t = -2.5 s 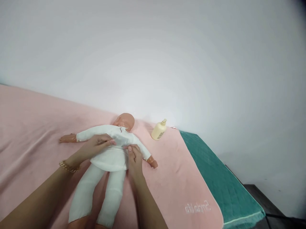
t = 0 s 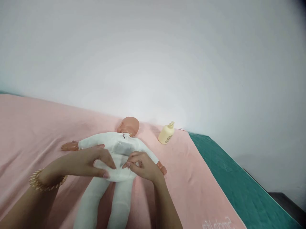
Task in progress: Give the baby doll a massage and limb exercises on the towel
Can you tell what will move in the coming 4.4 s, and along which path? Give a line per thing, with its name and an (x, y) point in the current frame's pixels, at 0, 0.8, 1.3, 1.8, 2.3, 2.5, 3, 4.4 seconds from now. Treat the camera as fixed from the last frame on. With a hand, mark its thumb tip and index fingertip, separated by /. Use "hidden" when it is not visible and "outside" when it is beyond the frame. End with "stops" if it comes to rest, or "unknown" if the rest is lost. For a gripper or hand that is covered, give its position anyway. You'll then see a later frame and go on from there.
left hand: (109, 172)/(115, 168) (114, 169)/(116, 168) (116, 171)/(118, 170) (117, 162)/(119, 162) (121, 144)/(123, 140) (123, 146)/(125, 146) (121, 145)/(124, 141) (122, 147)/(125, 139)
right hand: (128, 162)/(121, 169) (129, 165)/(121, 172) (125, 165)/(128, 174) (125, 158)/(127, 167) (131, 146)/(128, 143) (129, 146)/(125, 146) (129, 147)/(127, 142) (125, 146)/(125, 140)

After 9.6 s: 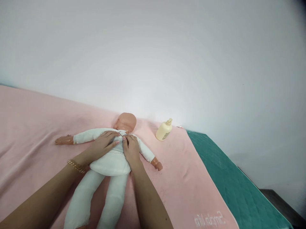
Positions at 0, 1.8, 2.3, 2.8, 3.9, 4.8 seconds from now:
left hand: (119, 142)/(120, 137) (111, 159)/(103, 156) unknown

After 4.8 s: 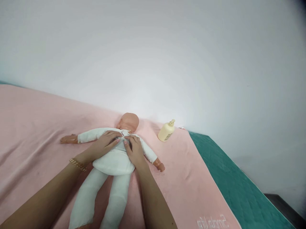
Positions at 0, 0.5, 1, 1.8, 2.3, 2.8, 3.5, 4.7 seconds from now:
left hand: (120, 140)/(123, 138) (120, 140)/(122, 135) (120, 140)/(122, 134) (118, 150)/(120, 152) (112, 163)/(115, 171) unknown
right hand: (125, 141)/(123, 138) (125, 141)/(124, 136) (125, 141)/(124, 135) (123, 157)/(116, 162) (119, 166)/(118, 175) (121, 158)/(118, 162) (124, 153)/(118, 158) (129, 139)/(126, 137)

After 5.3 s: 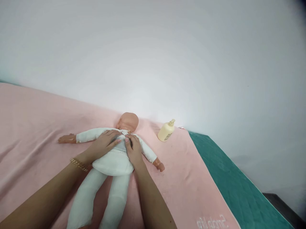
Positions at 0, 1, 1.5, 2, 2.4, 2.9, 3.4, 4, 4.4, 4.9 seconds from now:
left hand: (121, 140)/(122, 135) (112, 143)/(118, 147) (111, 167)/(110, 171) (115, 159)/(112, 161) (113, 162)/(112, 168) (113, 156)/(114, 157) (114, 151)/(115, 153) (118, 137)/(121, 135) (120, 138)/(122, 139) (120, 138)/(122, 136)
right hand: (126, 139)/(124, 137) (125, 150)/(118, 153) (122, 167)/(113, 176) (122, 161)/(115, 166) (123, 161)/(114, 168) (127, 156)/(118, 160) (126, 151)/(120, 155) (128, 139)/(124, 137) (128, 138)/(123, 139) (128, 138)/(125, 136)

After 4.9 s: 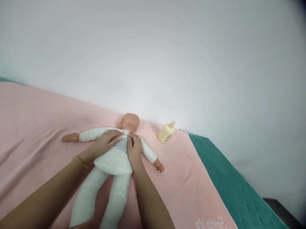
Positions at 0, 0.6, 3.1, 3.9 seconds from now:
left hand: (121, 138)/(124, 137) (122, 140)/(123, 135) (117, 151)/(118, 154) (122, 137)/(123, 139)
right hand: (130, 138)/(126, 136) (128, 137)/(125, 135) (124, 153)/(118, 158) (129, 138)/(125, 140)

